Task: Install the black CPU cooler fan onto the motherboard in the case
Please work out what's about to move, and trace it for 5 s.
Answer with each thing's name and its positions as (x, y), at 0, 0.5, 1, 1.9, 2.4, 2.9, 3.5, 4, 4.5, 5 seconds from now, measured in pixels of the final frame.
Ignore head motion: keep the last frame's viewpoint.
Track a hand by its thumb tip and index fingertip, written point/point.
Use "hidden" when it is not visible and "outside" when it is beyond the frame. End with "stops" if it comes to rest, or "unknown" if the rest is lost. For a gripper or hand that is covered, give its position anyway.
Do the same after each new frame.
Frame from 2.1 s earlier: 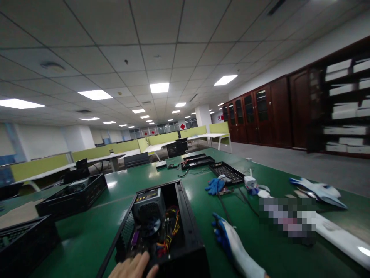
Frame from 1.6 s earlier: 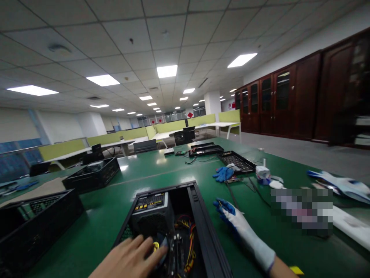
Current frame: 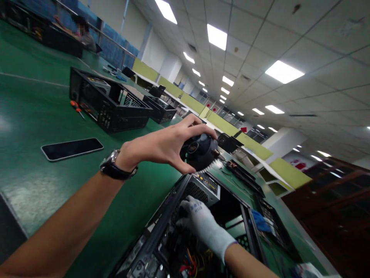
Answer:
open black computer case: (194, 238) (194, 238) (194, 238) (194, 238) (194, 238) (215, 190) (220, 171) stops
black CPU cooler fan: (201, 152) (209, 182) (199, 221) (189, 218) (190, 216) (215, 181) hidden hidden hidden hidden
small square CPU chip: hidden hidden (285, 261) (259, 260) (245, 260) (264, 267) (229, 248) (202, 220) stops
left hand: (192, 169)/(218, 138) (205, 209)/(241, 169) (190, 231)/(225, 229) (181, 227)/(206, 227) unknown
right hand: (179, 225)/(180, 207) (191, 223)/(184, 214) (288, 269)/(287, 265) (246, 261)/(240, 253) (249, 262)/(241, 255) (275, 273)/(266, 266) (232, 251)/(227, 240) (204, 223)/(203, 217) (205, 223)/(210, 211) (206, 224)/(209, 209)

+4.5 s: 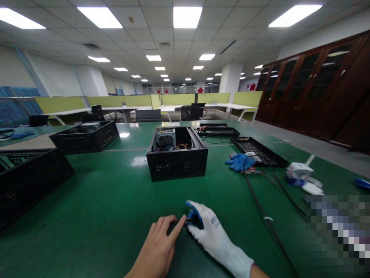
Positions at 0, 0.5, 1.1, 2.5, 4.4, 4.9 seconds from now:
open black computer case: (177, 153) (177, 153) (177, 153) (177, 153) hidden outside
small square CPU chip: (189, 219) (189, 219) (189, 220) (187, 223) (233, 185) (256, 192)
left hand: (167, 238)/(186, 217) (170, 241)/(188, 219) (170, 239)/(182, 226) (172, 238)/(182, 223) unknown
right hand: (193, 221)/(190, 204) (194, 221)/(188, 204) (195, 220)/(193, 197) (197, 221)/(190, 202) (237, 184)/(232, 182) (238, 195)/(238, 196)

